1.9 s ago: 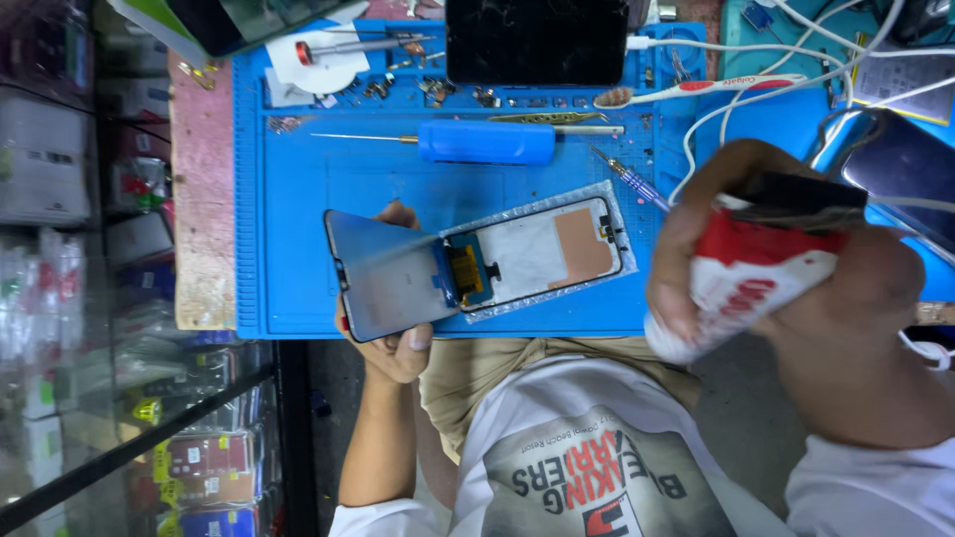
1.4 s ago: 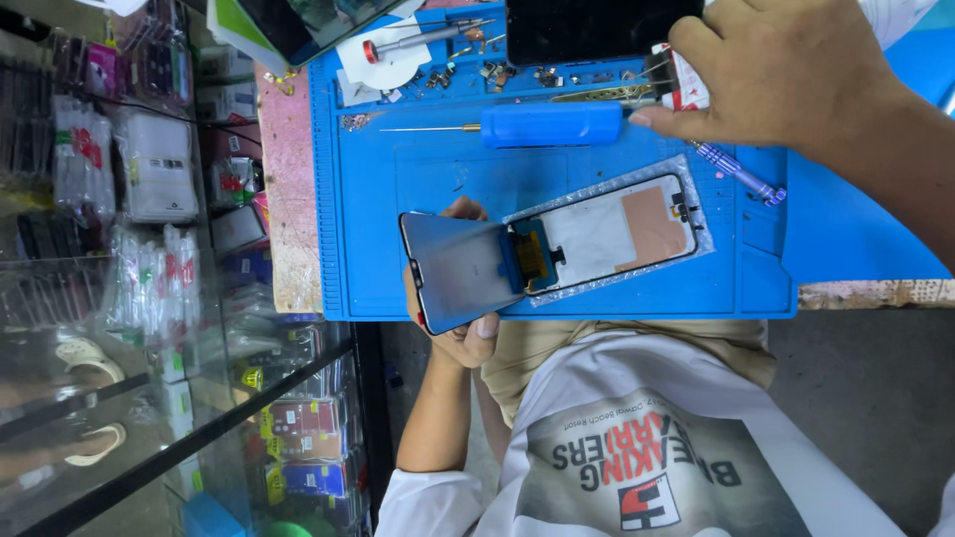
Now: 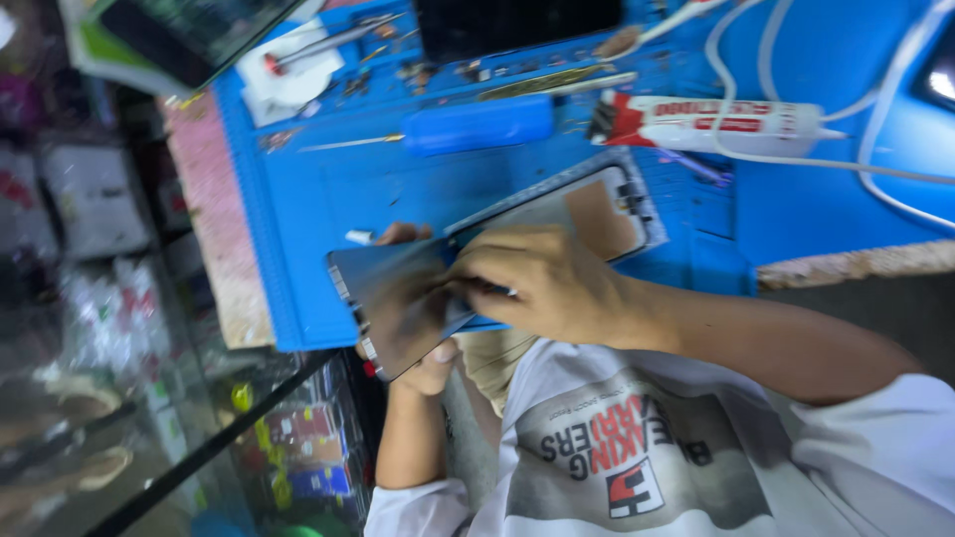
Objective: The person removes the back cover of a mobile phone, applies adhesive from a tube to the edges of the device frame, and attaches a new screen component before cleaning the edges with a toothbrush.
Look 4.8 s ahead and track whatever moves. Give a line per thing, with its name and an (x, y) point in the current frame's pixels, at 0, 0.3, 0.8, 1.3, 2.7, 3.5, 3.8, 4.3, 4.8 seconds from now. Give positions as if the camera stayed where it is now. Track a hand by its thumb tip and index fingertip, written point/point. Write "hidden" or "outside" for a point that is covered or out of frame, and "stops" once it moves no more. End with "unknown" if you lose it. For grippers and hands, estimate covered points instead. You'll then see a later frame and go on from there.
replacement phone screen: (397, 303) (379, 313) (413, 310) (408, 307) (392, 312) (407, 320) (511, 296) (512, 286) (501, 286)
phone body frame: (575, 221) (575, 221) (575, 221) (575, 221) (575, 221) (575, 221) (575, 221) (565, 244) (556, 250)
left hand: (451, 349)/(438, 268) (439, 353)/(419, 261) (460, 348)/(439, 273) (457, 347)/(438, 275) (449, 353)/(384, 245) (469, 344)/(391, 278) (530, 334)/(473, 252) (506, 311)/(463, 231) (443, 282)/(432, 251)
right hand: (462, 294)/(459, 278) (462, 305)/(449, 282) (469, 296)/(460, 279) (472, 297)/(456, 282) (481, 277)/(485, 264) (429, 114)/(369, 61) (534, 318)/(508, 248) (581, 319)/(555, 265) (588, 310)/(541, 264)

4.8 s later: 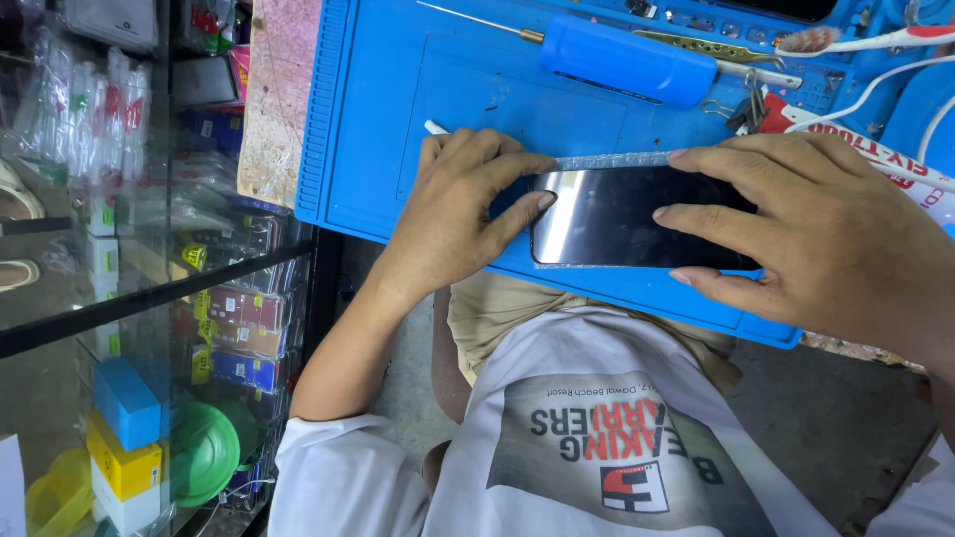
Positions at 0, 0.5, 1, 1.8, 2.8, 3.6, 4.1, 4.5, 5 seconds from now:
white and red glue tube: (862, 152) (862, 152) (862, 152) (846, 186) (715, 211) (728, 207) outside hidden hidden
replacement phone screen: (642, 216) (639, 218) (632, 213) (602, 228) (602, 228) (602, 228) (602, 228) (643, 209) (660, 223)
phone body frame: (642, 219) (641, 221) (632, 217) (601, 232) (601, 232) (601, 232) (601, 232) (641, 213) (658, 226)
small white glue cap: (436, 128) (436, 128) (436, 128) (436, 145) (565, 183) (578, 189) hidden hidden hidden
left hand: (546, 202)/(548, 166) (544, 219)/(547, 173) (540, 222)/(544, 180) (438, 152)/(444, 123) (576, 200)/(600, 170) (595, 206)/(611, 178) (590, 194)/(599, 123) (610, 241)/(630, 154) (665, 270)/(650, 221)
right hand: (693, 277)/(669, 215) (689, 273)/(661, 217) (670, 270)/(649, 213) (890, 258)/(944, 226) (644, 240)/(678, 156) (642, 237)/(672, 148) (668, 60)/outside unknown

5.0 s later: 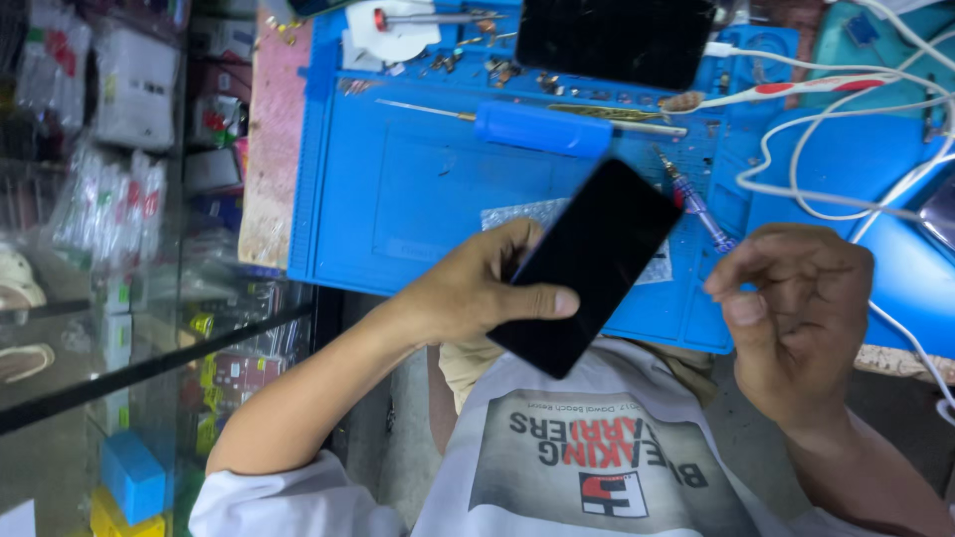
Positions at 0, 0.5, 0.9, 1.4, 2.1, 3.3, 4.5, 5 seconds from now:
replacement phone screen: (586, 265) (506, 160) (512, 164) (534, 302) (538, 303) (538, 352) (527, 341) (555, 306)
phone body frame: (586, 268) (507, 165) (512, 166) (535, 301) (539, 302) (539, 351) (527, 340) (555, 305)
left hand: (571, 303)/(564, 265) (512, 196)/(501, 175) (522, 223)/(495, 184) (497, 260)/(501, 229) (493, 284)/(497, 254) (491, 413)/(511, 379) (521, 382)/(532, 353) (481, 283)/(471, 263)
right hand: (735, 287)/(761, 238) (554, 213)/(535, 237) (552, 248)/(536, 250) (567, 366)/(569, 360) (560, 348)/(560, 334) (564, 353)/(583, 334) (545, 377)/(563, 365) (601, 332)/(602, 291)

